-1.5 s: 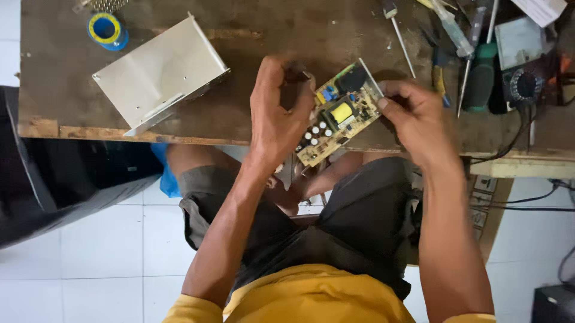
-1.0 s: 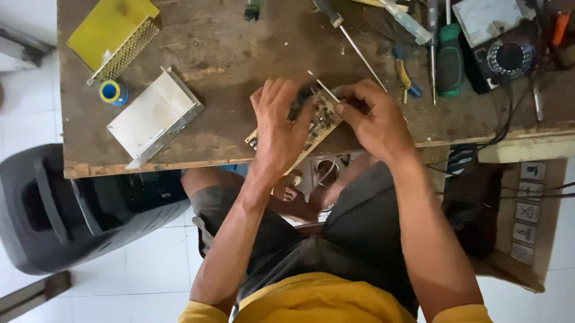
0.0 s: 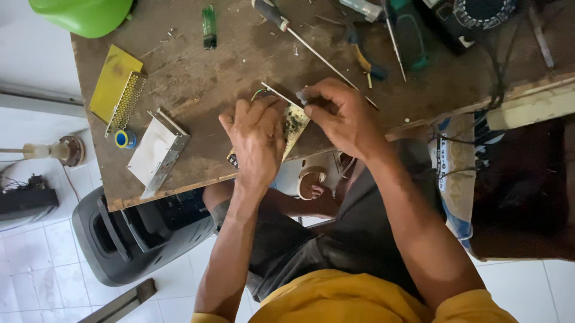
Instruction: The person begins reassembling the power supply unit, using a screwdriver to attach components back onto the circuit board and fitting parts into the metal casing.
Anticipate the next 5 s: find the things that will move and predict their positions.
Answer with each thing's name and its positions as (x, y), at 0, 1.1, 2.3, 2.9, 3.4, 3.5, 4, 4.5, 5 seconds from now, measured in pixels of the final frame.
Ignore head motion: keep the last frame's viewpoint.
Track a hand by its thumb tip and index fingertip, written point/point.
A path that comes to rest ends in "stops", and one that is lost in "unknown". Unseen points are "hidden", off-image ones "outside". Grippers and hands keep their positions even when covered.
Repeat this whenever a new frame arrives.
small grey-blue insulating pad: (302, 95) (303, 95) (304, 96) (303, 95) (304, 95) (303, 95) (304, 97) (326, 82) (326, 82)

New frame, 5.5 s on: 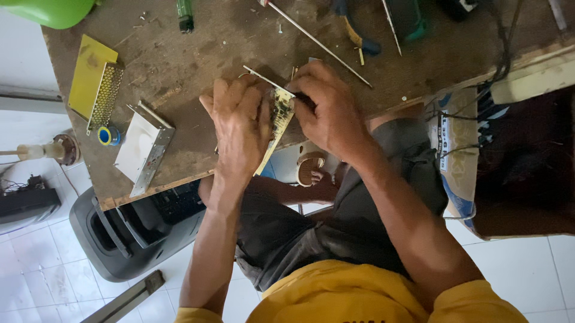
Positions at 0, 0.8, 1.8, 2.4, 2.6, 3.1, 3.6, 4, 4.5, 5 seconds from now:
power supply circuit board: (276, 124) (276, 122) (258, 123) (260, 124) (262, 124) (260, 125) (260, 124) (263, 125) (260, 124) (263, 131)
left hand: (268, 97)/(270, 105) (266, 93)/(266, 106) (254, 88)/(251, 86) (254, 87)/(251, 93) (254, 89)/(251, 86) (254, 93)/(256, 89) (254, 90)/(252, 92) (253, 88)/(254, 95) (247, 91)/(245, 77) (239, 104)/(236, 106)
right hand: (295, 103)/(290, 95) (296, 102)/(289, 95) (278, 89)/(274, 88) (278, 89)/(274, 87) (280, 90)/(275, 88) (279, 91)/(276, 91) (279, 89)/(277, 87) (280, 90)/(277, 89) (280, 90)/(276, 84) (275, 87)/(271, 79)

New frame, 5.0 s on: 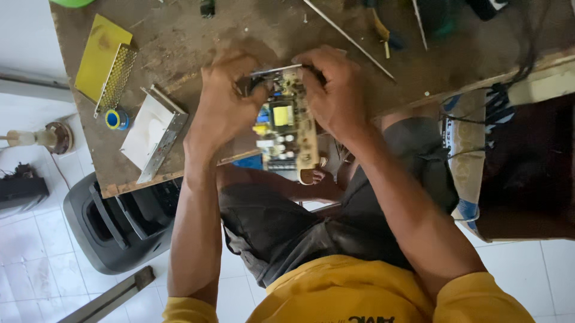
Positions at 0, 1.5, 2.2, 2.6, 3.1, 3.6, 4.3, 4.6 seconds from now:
small metal clamp: hidden hidden hidden (310, 65) (310, 65) (305, 70) (297, 77) (298, 79)
left hand: (262, 90)/(260, 92) (264, 81)/(263, 76) (268, 80)/(269, 67) (266, 82)/(267, 66) (266, 81)/(264, 72) (262, 81)/(264, 71) (266, 85)/(262, 65) (266, 86)/(264, 68)
right hand: (299, 75)/(296, 67) (309, 57)/(312, 55) (315, 63)/(311, 61) (338, 50)/(338, 44) (340, 78)/(336, 64) (320, 68)/(316, 68) (311, 83)/(305, 69) (310, 82)/(306, 68)

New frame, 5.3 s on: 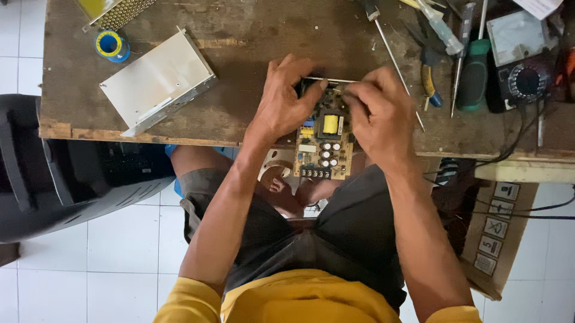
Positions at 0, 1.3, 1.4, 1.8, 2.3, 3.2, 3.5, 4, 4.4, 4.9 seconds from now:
small metal clamp: (344, 93) (354, 90) (353, 85) hidden hidden (338, 88) (340, 90) hidden hidden hidden
left hand: (324, 87)/(330, 70) (327, 96)/(319, 90) (334, 107)/(331, 91) (332, 107)/(331, 90) (332, 108)/(334, 89) (329, 107)/(333, 90) (330, 108)/(333, 91) (328, 108)/(332, 86) (328, 96)/(333, 82) (327, 86)/(328, 81)
right hand: (351, 96)/(349, 92) (359, 94)/(359, 91) (359, 92)/(359, 91) (359, 96)/(357, 100) (365, 97)/(361, 92) (354, 96)/(351, 94) (358, 96)/(352, 96) (350, 98)/(346, 99) (343, 96)/(351, 72) (344, 92)/(353, 75)

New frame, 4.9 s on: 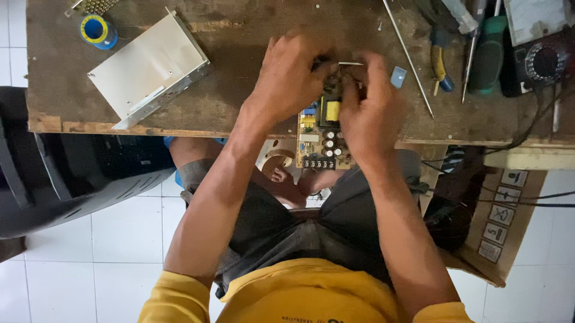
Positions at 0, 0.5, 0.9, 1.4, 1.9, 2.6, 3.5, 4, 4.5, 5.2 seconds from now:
left hand: (329, 71)/(330, 66) (327, 73)/(333, 66) (335, 72)/(324, 73) (337, 70)/(341, 75) (333, 74)/(329, 79) (333, 82)/(341, 68) (333, 76)/(336, 73) (335, 76)/(340, 64) (338, 74)/(340, 68) (329, 77)/(337, 66)
right hand: (347, 78)/(358, 59) (350, 74)/(357, 67) (348, 75)/(357, 69) (346, 76)/(357, 67) (356, 75)/(361, 68) (356, 73)/(365, 81) (358, 75)/(361, 71) (350, 76)/(352, 65) (351, 74)/(355, 67) (360, 73)/(346, 65)

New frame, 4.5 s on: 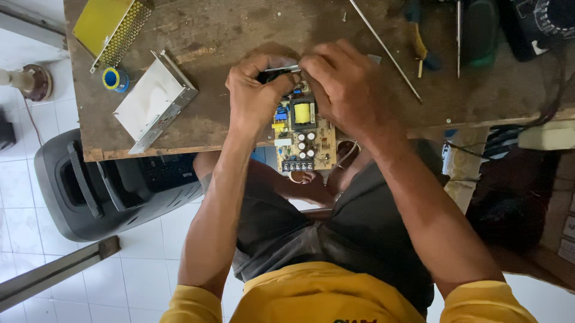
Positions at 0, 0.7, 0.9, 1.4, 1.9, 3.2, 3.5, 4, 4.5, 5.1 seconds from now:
left hand: (297, 78)/(297, 72) (290, 82)/(295, 70) (291, 81)/(298, 71) (294, 80)/(297, 72) (294, 81)/(296, 74) (285, 69)/(284, 65) (282, 68)/(277, 74) (287, 70)/(280, 81) (290, 73)/(286, 71) (282, 76)/(279, 80)
right hand: (304, 76)/(305, 68) (317, 73)/(298, 69) (319, 75)/(299, 63) (303, 73)/(311, 67) (305, 81)/(304, 64) (305, 75)/(302, 54) (306, 72)/(307, 60) (308, 74)/(303, 64) (302, 74)/(311, 62) (309, 71)/(307, 53)

